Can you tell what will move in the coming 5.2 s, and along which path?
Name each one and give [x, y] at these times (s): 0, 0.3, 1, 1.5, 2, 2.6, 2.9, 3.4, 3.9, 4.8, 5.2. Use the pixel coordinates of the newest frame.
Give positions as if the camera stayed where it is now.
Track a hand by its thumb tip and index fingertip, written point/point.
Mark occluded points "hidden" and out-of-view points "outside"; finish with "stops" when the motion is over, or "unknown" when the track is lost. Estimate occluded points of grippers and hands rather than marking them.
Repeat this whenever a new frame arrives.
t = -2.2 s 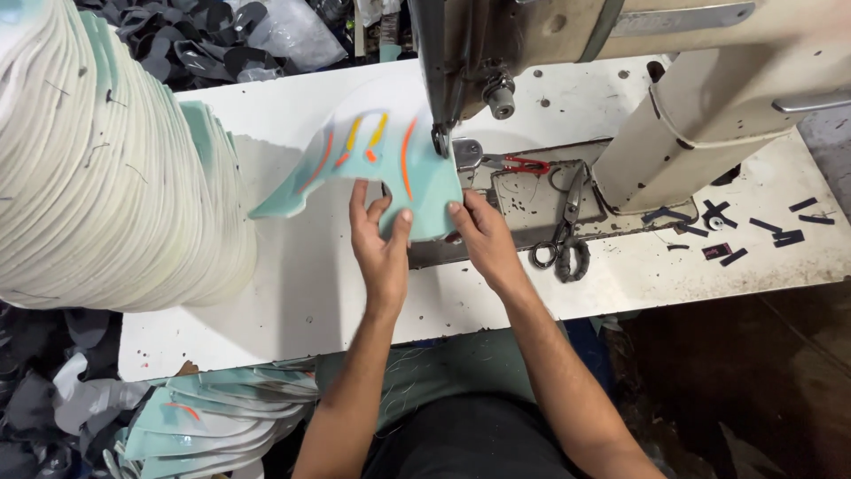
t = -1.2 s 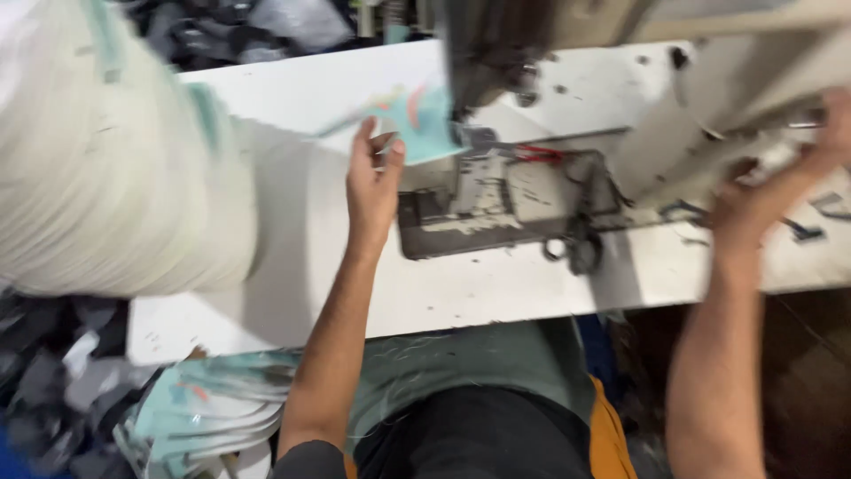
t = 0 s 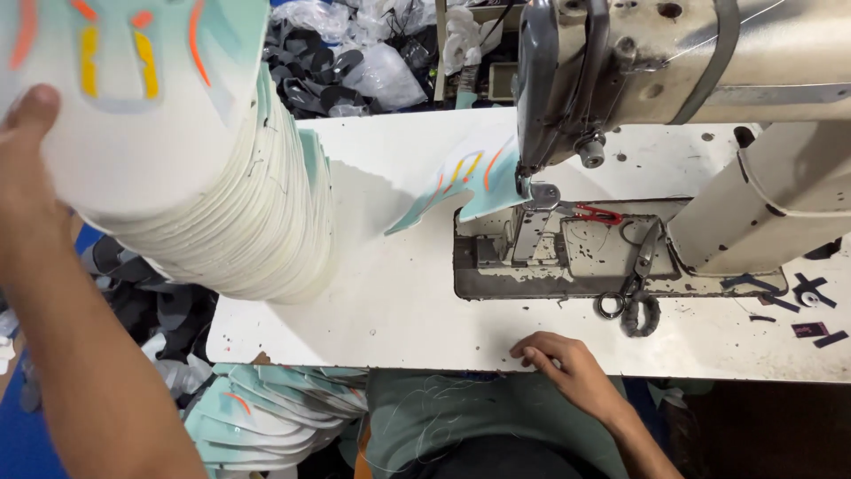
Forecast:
mint and white shoe upper: [465, 176] [465, 176] [465, 176] [465, 176] [465, 176] [477, 158] [480, 131] [530, 126] stops
mint and white shoe upper: [122, 73] [387, 278] [454, 338] [445, 310] [446, 289] [452, 300] [446, 301] [443, 268] [442, 211] [440, 168] [418, 180]
left hand: [90, 103]/[67, 73] [330, 320]/[314, 294] [439, 412]/[424, 366] [432, 369]/[417, 330] [429, 343]/[420, 318] [441, 353]/[425, 322] [427, 356]/[407, 326] [421, 310]/[410, 282] [418, 248]/[406, 225] [424, 199]/[409, 182] [433, 231]/[418, 212]
right hand: [525, 349]/[515, 353] [544, 327]/[509, 299] [524, 225]/[507, 250] [520, 201]/[501, 223] [830, 180]/outside [531, 170]/[533, 162] [518, 180]/[514, 182] [522, 272]/[507, 274] [522, 217]/[503, 226] [530, 206]/[512, 227] [530, 204]/[513, 229]

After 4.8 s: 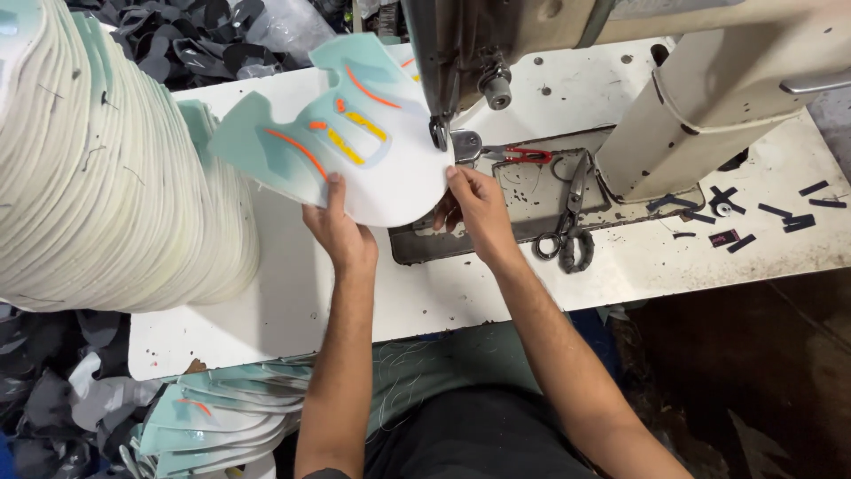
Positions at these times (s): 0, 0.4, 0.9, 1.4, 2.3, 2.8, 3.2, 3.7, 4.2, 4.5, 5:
mint and white shoe upper: [351, 138] [327, 156] [361, 226] [370, 211] [373, 150] [369, 116] [371, 116] [374, 141] stops
mint and white shoe upper: hidden hidden hidden hidden hidden hidden hidden outside outside [384, 312] [401, 322]
left hand: [339, 176]/[321, 159] [352, 211]/[333, 191] [306, 301]/[338, 272] [422, 306]/[397, 272] [410, 199]/[383, 173] [400, 151]/[377, 128] [387, 149]/[368, 133] outside outside [330, 358]/[306, 324] [396, 401]/[388, 354]
right hand: [452, 168]/[438, 193] [451, 166]/[439, 195] [442, 195]/[429, 202] [448, 192]/[438, 193] [452, 194]/[448, 207] [696, 119]/[716, 74] [727, 124]/[768, 96] [567, 261]/[553, 255] [502, 303]/[487, 302] [499, 273]/[477, 266] [462, 196]/[447, 224]

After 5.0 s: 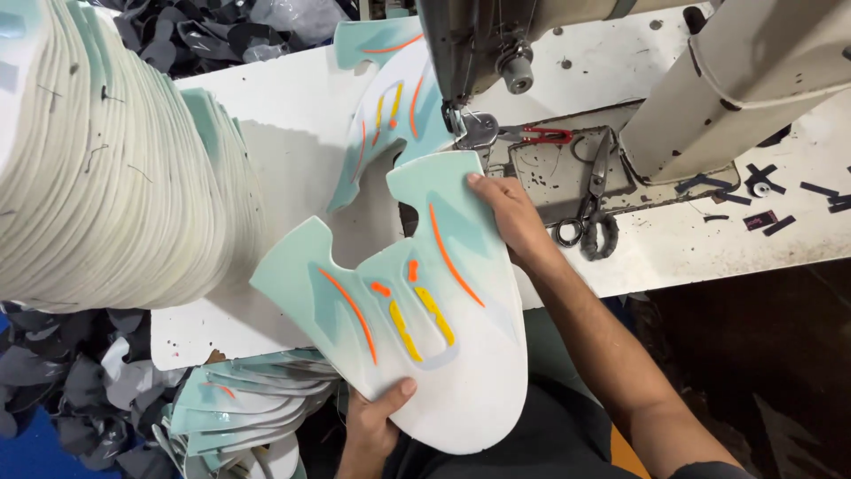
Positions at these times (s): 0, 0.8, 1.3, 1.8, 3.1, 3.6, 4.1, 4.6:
mint and white shoe upper: [390, 113] [390, 113] [390, 113] [407, 101] [332, 81] stops
mint and white shoe upper: [412, 309] [394, 262] [402, 257] [426, 261] [393, 252] [375, 202] [369, 148] [362, 116]
left hand: [409, 387]/[400, 340] [385, 332]/[372, 296] [397, 315]/[393, 298] [416, 309]/[405, 299] [377, 301]/[365, 274] [356, 245]/[341, 220] [354, 197]/[336, 174] [355, 161]/[341, 143]
right hand: [474, 178]/[458, 207] [768, 110]/[806, 66] [673, 114]/[677, 82] [458, 115]/[456, 105] [472, 182]/[464, 197] [467, 176]/[454, 194] [466, 169]/[450, 184] [464, 153]/[452, 181]

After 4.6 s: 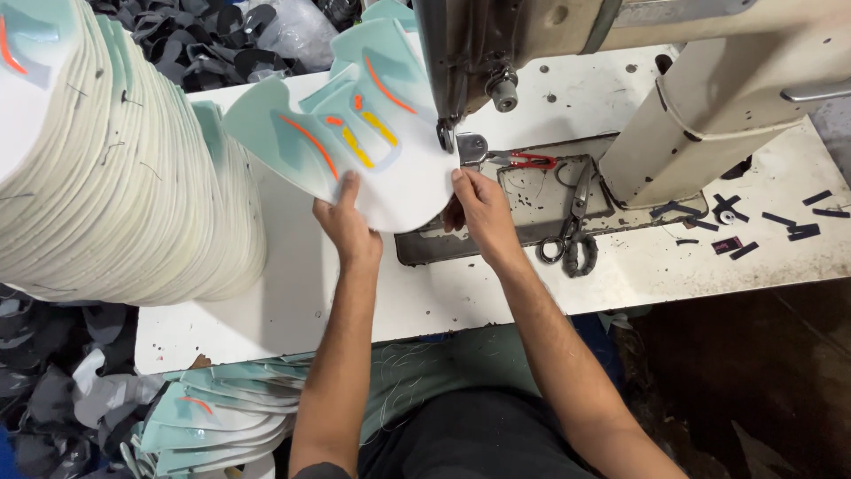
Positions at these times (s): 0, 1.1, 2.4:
mint and white shoe upper: [362, 133] [374, 230] [371, 162]
left hand: [353, 174]/[340, 158] [320, 314]/[364, 282] [420, 217]/[391, 194]
right hand: [456, 171]/[444, 196] [453, 188]/[442, 194] [454, 197]/[454, 213]

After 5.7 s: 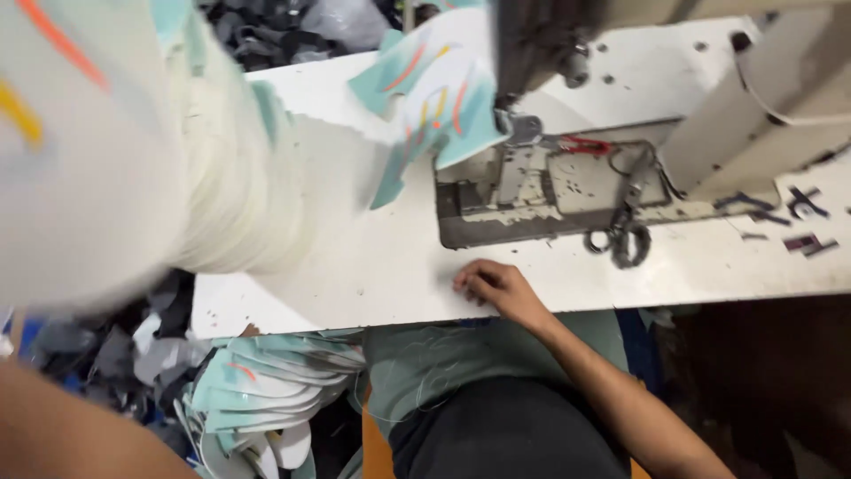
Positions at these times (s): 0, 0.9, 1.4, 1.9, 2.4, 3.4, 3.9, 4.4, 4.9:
mint and white shoe upper: hidden [431, 305] [415, 264] [418, 264] [427, 255] [406, 219] [398, 164] [393, 122] [363, 137]
right hand: [469, 275]/[458, 280] [504, 169]/[488, 196] [613, 131]/[614, 122] [793, 112]/[845, 60] [476, 117]/[472, 101] [489, 189]/[480, 197] [485, 184]/[473, 202] [487, 155]/[469, 178] [489, 151]/[472, 180]

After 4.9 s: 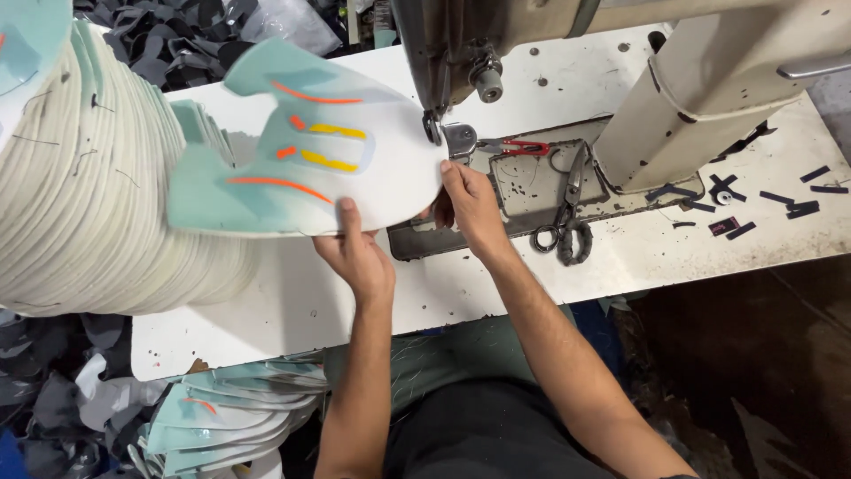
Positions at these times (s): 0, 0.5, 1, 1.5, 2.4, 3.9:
mint and white shoe upper: [319, 149] [328, 183] [367, 220] [355, 180] [356, 119] [382, 128]
mint and white shoe upper: [19, 53] [19, 53] [19, 53] [19, 53] [19, 53] [114, 200]
left hand: [346, 201]/[327, 181] [393, 247]/[387, 232] [410, 307]/[391, 257] [409, 253]/[381, 223] [397, 149]/[374, 126] [85, 284]/[23, 257]
right hand: [447, 161]/[432, 189] [418, 200]/[413, 203] [447, 176]/[434, 187] [446, 174]/[439, 188] [450, 170]/[442, 184] [485, 276]/[469, 270]

